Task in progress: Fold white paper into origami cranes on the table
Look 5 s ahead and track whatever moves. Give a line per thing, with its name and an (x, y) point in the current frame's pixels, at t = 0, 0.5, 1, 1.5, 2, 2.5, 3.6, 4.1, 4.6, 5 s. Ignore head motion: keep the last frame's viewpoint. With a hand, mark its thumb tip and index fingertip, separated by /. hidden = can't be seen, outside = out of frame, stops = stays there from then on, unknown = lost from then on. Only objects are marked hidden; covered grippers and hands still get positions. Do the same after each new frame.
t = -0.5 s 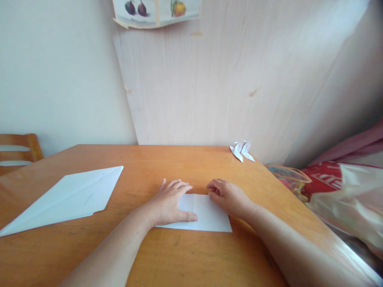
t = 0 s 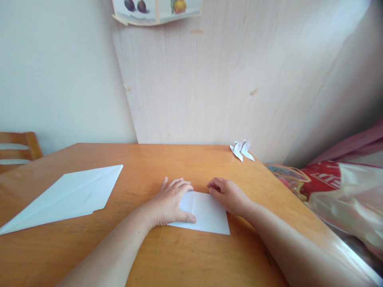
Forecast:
small folded white paper sheet: (197, 210) (197, 211) (197, 191) (197, 195) (202, 201) (197, 198) (197, 199) (204, 199) stops
left hand: (194, 224)/(194, 192) (194, 222)/(194, 191) (179, 177)/(182, 169) (186, 188)/(196, 174) (178, 184)/(187, 186) (171, 188)/(175, 190) (176, 187)/(181, 176) (192, 196)/(189, 173) (194, 206)/(199, 199) (186, 202)/(193, 198)
right hand: (213, 190)/(209, 191) (208, 197)/(209, 198) (211, 183)/(213, 187) (206, 191)/(207, 197) (211, 186)/(210, 191) (216, 192)/(209, 190) (216, 192)/(208, 191) (217, 182)/(211, 179) (219, 173)/(217, 176) (211, 194)/(207, 189)

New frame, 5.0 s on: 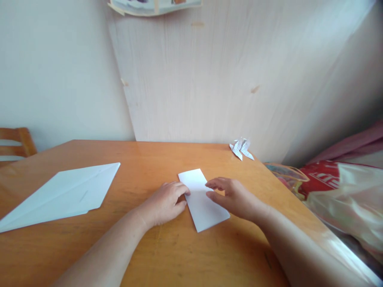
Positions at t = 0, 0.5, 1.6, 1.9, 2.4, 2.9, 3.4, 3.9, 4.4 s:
small folded white paper sheet: (202, 199) (197, 199) (197, 191) (196, 190) stops
left hand: (185, 202)/(191, 198) (184, 202)/(189, 203) (186, 201)/(186, 203) (187, 199)/(186, 203) (189, 204)/(188, 209) (183, 198)/(187, 200) stops
right hand: (210, 194)/(206, 188) (204, 236)/(203, 211) (210, 191)/(216, 201) (207, 190)/(214, 197) (212, 197)/(216, 202) (212, 191)/(217, 198) stops

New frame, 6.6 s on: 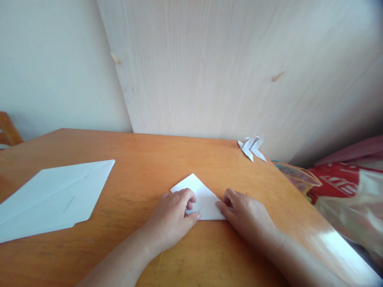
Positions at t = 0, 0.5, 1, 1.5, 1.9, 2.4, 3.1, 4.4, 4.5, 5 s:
left hand: (198, 215)/(195, 207) (197, 215)/(197, 209) (197, 215)/(197, 210) (197, 215)/(197, 210) (197, 215)/(197, 210) (197, 216)/(196, 210) (196, 202)/(194, 213) (189, 208)/(193, 209) (194, 209)/(194, 210) (197, 214)/(195, 208)

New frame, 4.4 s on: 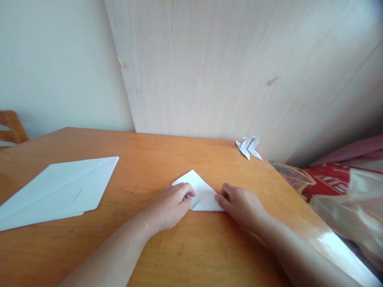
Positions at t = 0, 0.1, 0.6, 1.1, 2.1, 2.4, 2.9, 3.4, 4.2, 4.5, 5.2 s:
left hand: (188, 200)/(193, 201) (194, 200)/(193, 202) (196, 205)/(194, 200) (190, 198)/(194, 200) (196, 206)/(200, 198) (195, 205)/(202, 197) (195, 206)/(197, 199) (194, 206)/(208, 201) (197, 203)/(207, 202) stops
right hand: (220, 196)/(226, 201) (220, 196)/(226, 201) (220, 195)/(226, 200) (219, 195)/(226, 200) (220, 196)/(226, 200) (220, 196)/(226, 200) (220, 195)/(226, 200) (220, 194)/(226, 200) (220, 196)/(226, 198) (223, 189)/(228, 195) (203, 232)/(205, 204)

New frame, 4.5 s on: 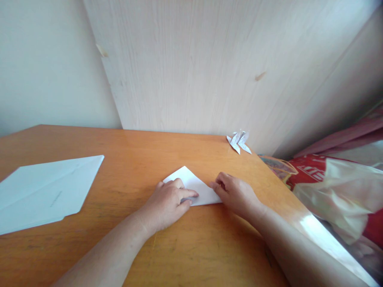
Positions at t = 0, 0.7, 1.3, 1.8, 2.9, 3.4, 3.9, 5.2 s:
right hand: (214, 183)/(220, 189) (195, 227)/(197, 199) (189, 244)/(193, 204) (201, 242)/(204, 205) (241, 211)/(233, 204) (216, 202)/(212, 201) (201, 206)/(202, 205) (190, 205)/(201, 212)

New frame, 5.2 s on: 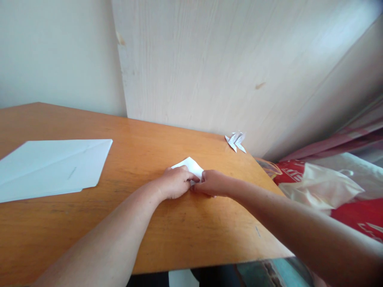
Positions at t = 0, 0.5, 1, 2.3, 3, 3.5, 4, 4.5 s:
small folded white paper sheet: (191, 170) (192, 170) (192, 170) (197, 174) (197, 174) (197, 174) (199, 176) (204, 166)
left hand: (192, 183)/(201, 183) (191, 182)/(200, 182) (194, 185)/(201, 183) (192, 185)/(198, 180) (191, 185)/(197, 180) (191, 185)/(200, 182) (195, 189)/(200, 184) (196, 169)/(197, 174)
right hand: (195, 188)/(204, 195) (193, 188)/(201, 192) (201, 190)/(204, 192) (231, 194)/(236, 194) (234, 192)/(235, 193) (225, 192)/(227, 192) (228, 194)/(230, 193) (238, 162)/(236, 168)

